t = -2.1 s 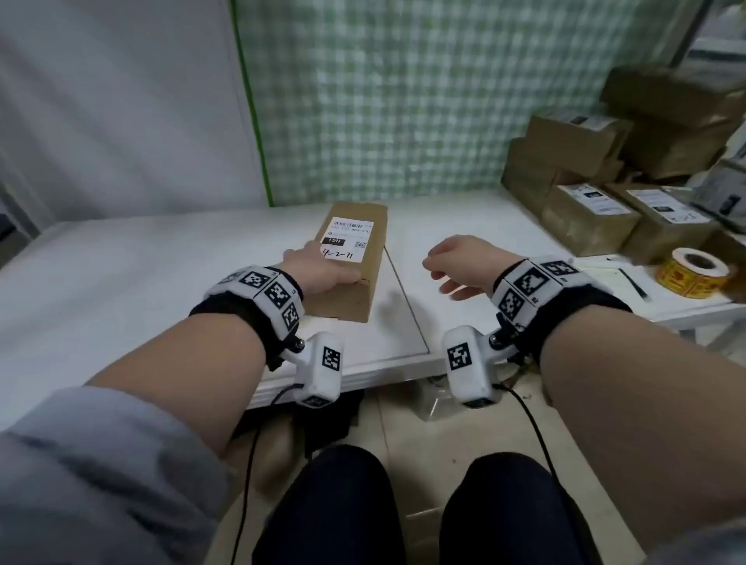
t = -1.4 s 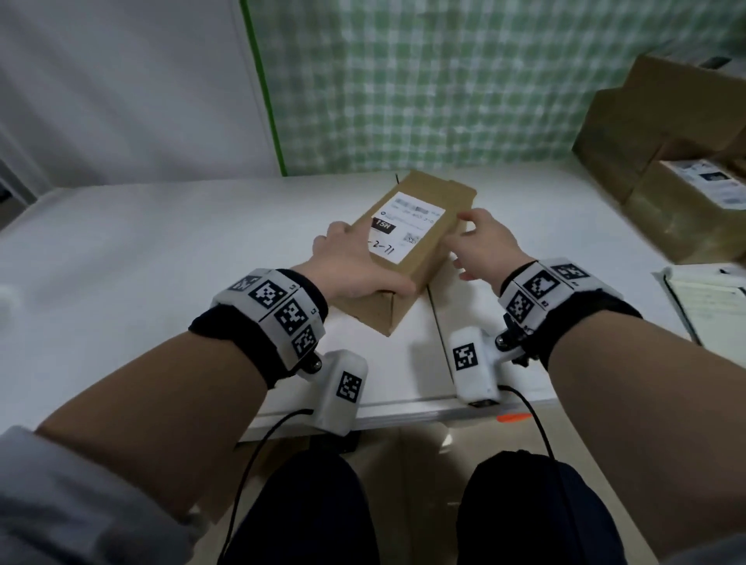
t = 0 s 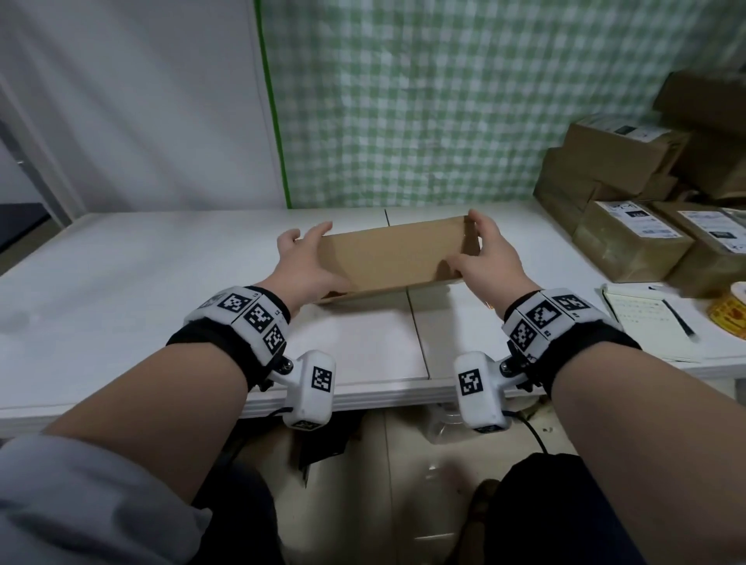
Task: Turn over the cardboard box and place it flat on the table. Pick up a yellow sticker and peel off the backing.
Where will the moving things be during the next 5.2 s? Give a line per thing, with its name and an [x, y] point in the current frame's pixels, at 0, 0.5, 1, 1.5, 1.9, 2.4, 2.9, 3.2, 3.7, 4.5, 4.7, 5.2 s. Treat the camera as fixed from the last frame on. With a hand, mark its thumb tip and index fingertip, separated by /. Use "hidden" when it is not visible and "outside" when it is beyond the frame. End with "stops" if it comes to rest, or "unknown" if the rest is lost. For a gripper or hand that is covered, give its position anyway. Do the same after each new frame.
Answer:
yellow fragile sticker: hidden [487, 296] [491, 286] [489, 290] [490, 286] [496, 288] [497, 269] [445, 264] [406, 257] [408, 259] [411, 261] [412, 255]
left hand: [346, 283]/[331, 224] [375, 281]/[351, 246] [386, 282]/[365, 248] [395, 286]/[365, 232] [393, 287]/[364, 233] [393, 288]/[365, 233] [387, 293]/[361, 238] [388, 281]/[372, 235] [400, 264]/[403, 250] [406, 268]/[414, 252] [412, 272]/[417, 255] [418, 267]/[416, 254]
right hand: [454, 256]/[473, 211] [466, 270]/[463, 237] [493, 304]/[507, 304] [491, 307]/[507, 305] [489, 307]/[507, 304] [521, 299]/[524, 298] [511, 285]/[509, 285] [459, 272]/[463, 276] [422, 269]/[420, 271] [420, 281]/[421, 280] stops

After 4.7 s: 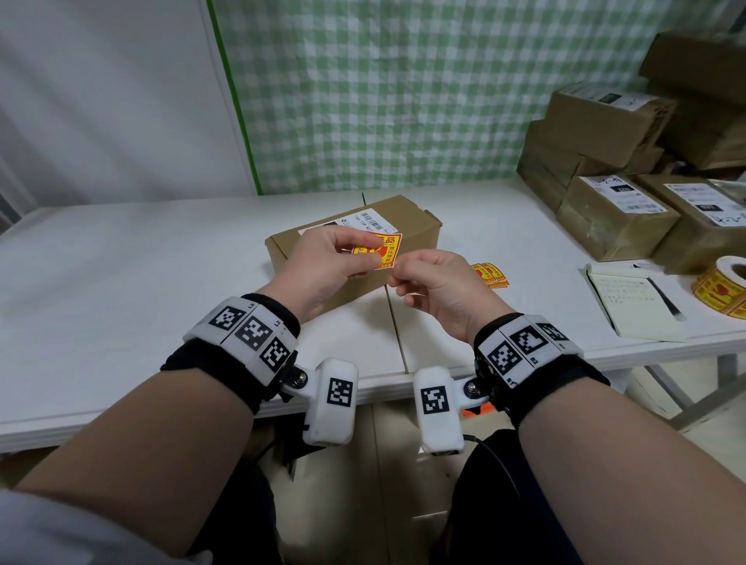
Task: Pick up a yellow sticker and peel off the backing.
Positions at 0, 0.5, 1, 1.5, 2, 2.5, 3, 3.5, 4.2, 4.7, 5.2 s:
yellow fragile sticker: [378, 250] [378, 244] [385, 241] [407, 249] [407, 251] [402, 254] [398, 251] [407, 248] [399, 246] [402, 238] [399, 238]
white sticker backing paper: hidden hidden hidden hidden hidden hidden hidden hidden [412, 245] [417, 245] [427, 246]
left hand: [382, 261]/[386, 243] [388, 256]/[385, 242] [398, 254]/[393, 251] [399, 257]/[403, 257] [395, 254]/[400, 262] [395, 247]/[397, 259] [382, 241]/[388, 253] [408, 246]/[403, 259] [385, 250]/[388, 257] [386, 241]/[390, 247] [382, 246]/[381, 247]
right hand: [391, 271]/[390, 270] [392, 268]/[393, 269] [393, 267]/[396, 272] [403, 267]/[405, 274] [408, 262]/[408, 269] [399, 253]/[404, 263] [409, 249]/[409, 254] [398, 261]/[402, 266] [405, 258]/[411, 262] [415, 263]/[425, 262] [440, 260]/[446, 257]

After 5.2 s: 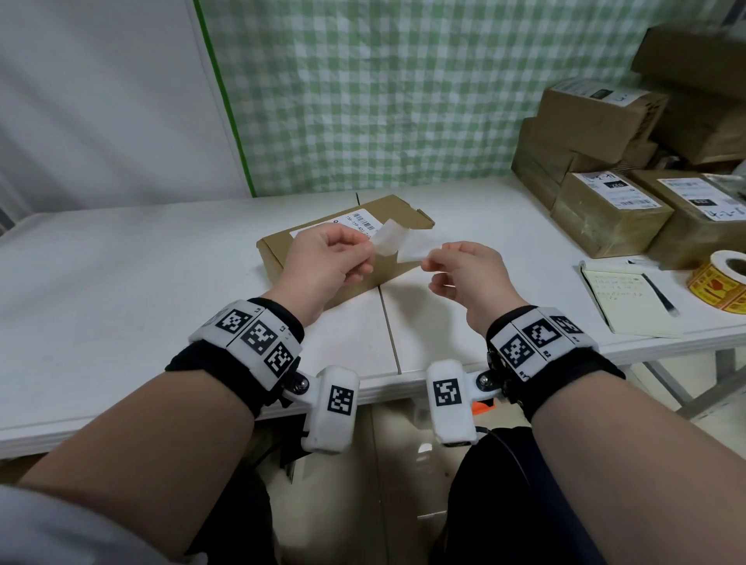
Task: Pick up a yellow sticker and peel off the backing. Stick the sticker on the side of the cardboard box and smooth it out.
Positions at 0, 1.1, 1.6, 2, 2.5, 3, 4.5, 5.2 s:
yellow fragile sticker: [388, 238] [402, 234] [394, 263] [374, 265] [378, 257] [366, 253] [349, 261] hidden
left hand: [371, 246]/[370, 247] [367, 266]/[381, 244] [343, 282]/[322, 231] [336, 273]/[311, 223] [331, 267]/[311, 220] [332, 267]/[312, 221] [310, 267]/[311, 239] [311, 263]/[310, 239]
right hand: [431, 259]/[436, 257] [411, 250]/[418, 259] [410, 268]/[414, 274] [391, 268]/[395, 274] [391, 257]/[395, 263] [379, 252]/[384, 258] [345, 197]/[355, 192] [330, 191]/[341, 195]

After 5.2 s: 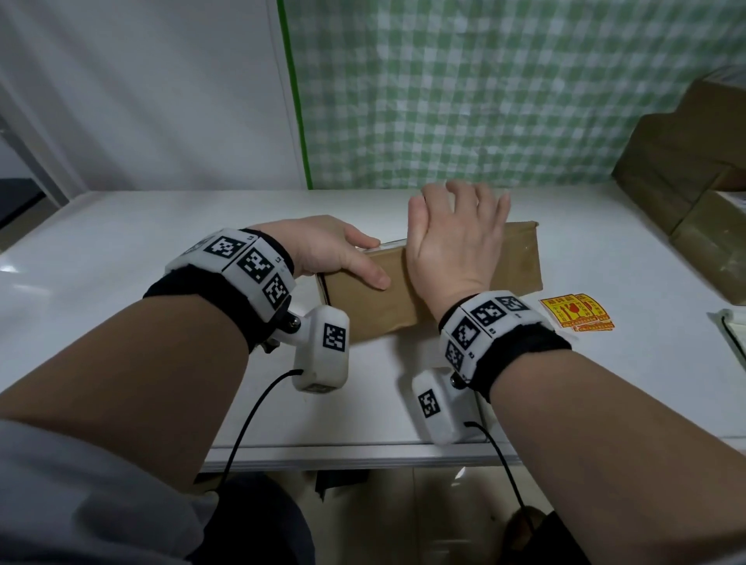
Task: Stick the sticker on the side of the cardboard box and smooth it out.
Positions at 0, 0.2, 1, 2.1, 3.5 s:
long cardboard box with shipping label: [425, 280] [426, 279] [425, 276] [418, 286] [439, 191]
yellow fragile sticker: hidden hidden hidden [446, 280] [443, 164]
left hand: [390, 292]/[382, 253] [391, 292]/[382, 254] [391, 287]/[380, 255] [404, 297]/[381, 249] [396, 206]/[394, 149]
right hand: [420, 201]/[426, 203] [412, 220]/[422, 208] [411, 214]/[421, 192] [425, 295]/[434, 235] [487, 197]/[507, 146]

